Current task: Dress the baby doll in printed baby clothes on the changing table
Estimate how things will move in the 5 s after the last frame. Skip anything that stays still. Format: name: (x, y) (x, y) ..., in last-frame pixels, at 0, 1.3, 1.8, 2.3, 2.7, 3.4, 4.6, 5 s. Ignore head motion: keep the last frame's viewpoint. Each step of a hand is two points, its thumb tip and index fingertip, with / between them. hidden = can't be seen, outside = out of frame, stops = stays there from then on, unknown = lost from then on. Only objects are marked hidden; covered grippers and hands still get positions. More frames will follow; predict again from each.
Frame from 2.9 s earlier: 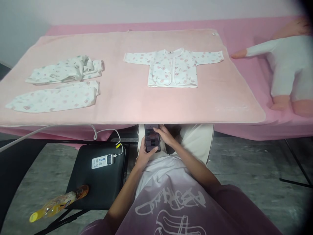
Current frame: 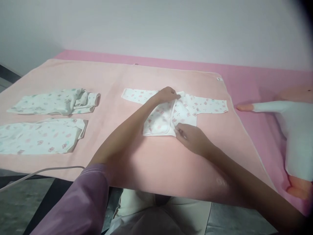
left hand: (179, 98)/(172, 97) (149, 128)/(141, 131) (130, 94)/(122, 92) (131, 89)/(122, 86) (174, 105)/(168, 102) (149, 91)/(147, 92) (199, 100)/(201, 91) (263, 112)/(255, 104)
right hand: (180, 131)/(185, 137) (183, 139)/(186, 139) (203, 102)/(206, 98) (220, 96)/(225, 99) (161, 124)/(168, 129) (136, 132)/(126, 126) unknown

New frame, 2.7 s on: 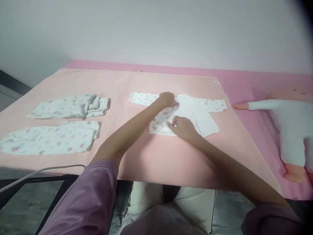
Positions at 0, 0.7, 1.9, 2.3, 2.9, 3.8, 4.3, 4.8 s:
printed baby shirt: (178, 113) (174, 115) (181, 115) (180, 116) (180, 116) (163, 117) stops
baby doll: (295, 122) (295, 122) (295, 122) (297, 120) (251, 107) (188, 108) (187, 107) (185, 108)
left hand: (178, 106)/(172, 103) (155, 94)/(152, 95) (200, 101)/(201, 93) (257, 110)/(249, 103) (206, 90)/(202, 89) (155, 101)/(145, 94) (159, 103)/(156, 101) (153, 96)/(155, 95)
right hand: (168, 123)/(174, 127) (147, 130)/(137, 126) unknown

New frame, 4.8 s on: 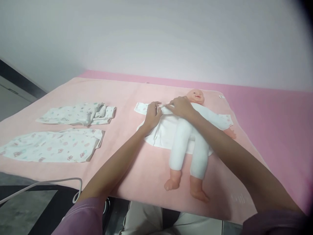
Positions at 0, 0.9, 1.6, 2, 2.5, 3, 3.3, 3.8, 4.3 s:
printed baby shirt: (169, 129) (191, 130) (186, 130) (177, 124) (179, 126) (181, 126) (183, 126) (181, 122) (175, 121)
baby doll: (192, 123) (178, 115) (171, 120) (176, 120) (181, 122) (175, 120) (169, 121) (174, 123) (176, 125)
left hand: (159, 108)/(161, 107) (159, 102)/(157, 105) (157, 97)/(157, 100) (163, 104)/(160, 103) (189, 105)/(189, 100) (205, 110)/(198, 107) (195, 111)/(189, 108) (193, 105)/(198, 106) (144, 117)/(143, 109)
right hand: (166, 105)/(171, 109) (196, 108)/(195, 98) (188, 112)/(190, 106) (192, 112)/(191, 104) (193, 127)/(196, 126) (190, 122)/(196, 124) (209, 111)/(210, 116) (199, 115)/(202, 118) (207, 127)/(207, 115)

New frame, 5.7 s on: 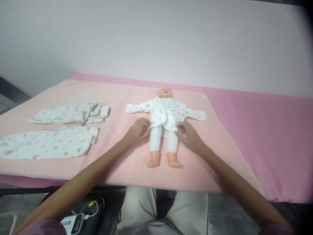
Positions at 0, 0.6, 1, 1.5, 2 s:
left hand: (150, 129)/(149, 127) (164, 102)/(157, 103) (167, 96)/(165, 101) (154, 132)/(153, 123) (146, 134)/(143, 131)
right hand: (176, 132)/(177, 130) (169, 103)/(173, 107) (172, 96)/(170, 103) (174, 134)/(179, 134) (186, 141)/(190, 139)

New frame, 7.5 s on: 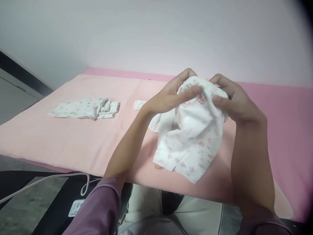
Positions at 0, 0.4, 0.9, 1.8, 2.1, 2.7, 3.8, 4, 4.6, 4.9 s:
printed baby pants: (196, 127) (181, 133) (183, 129) (203, 106) (204, 110) (175, 160) (182, 161) (178, 164) (182, 161) (182, 161)
left hand: (205, 88)/(196, 89) (197, 92)/(189, 93) (193, 97)/(184, 98) (197, 105)/(192, 96) (203, 88)/(194, 102) (170, 166)/(168, 150) (175, 146)/(170, 146) (189, 146)/(175, 148) (190, 142)/(186, 144) (187, 142)/(184, 148)
right hand: (208, 99)/(208, 96) (183, 123)/(188, 123) (186, 125)/(183, 118) (217, 91)/(203, 91) (213, 117)/(202, 120) (180, 157)/(181, 152) (186, 144)/(183, 145) (185, 152)/(187, 148) (189, 146)/(183, 148) (192, 138)/(189, 149)

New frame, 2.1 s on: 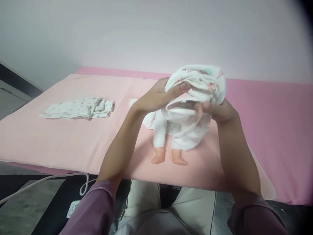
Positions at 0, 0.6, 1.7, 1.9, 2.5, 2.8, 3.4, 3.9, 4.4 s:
printed baby pants: (193, 104) (169, 153) (176, 155) (173, 158) (176, 155) (176, 155) (178, 155) (174, 154) (174, 158)
left hand: (190, 83)/(184, 98) (164, 159)/(163, 145) (169, 141)/(165, 141) (182, 140)/(169, 143) (183, 136)/(180, 139) (181, 136)/(178, 142) (179, 146)/(176, 147) (177, 139)/(175, 143) (177, 144)/(178, 141)
right hand: (200, 110)/(193, 115) (173, 150)/(175, 145) (179, 138)/(178, 140) (179, 146)/(181, 143) (183, 141)/(178, 143) (185, 133)/(183, 143) (182, 136)/(185, 136) (183, 160)/(173, 153) (182, 161)/(176, 157)

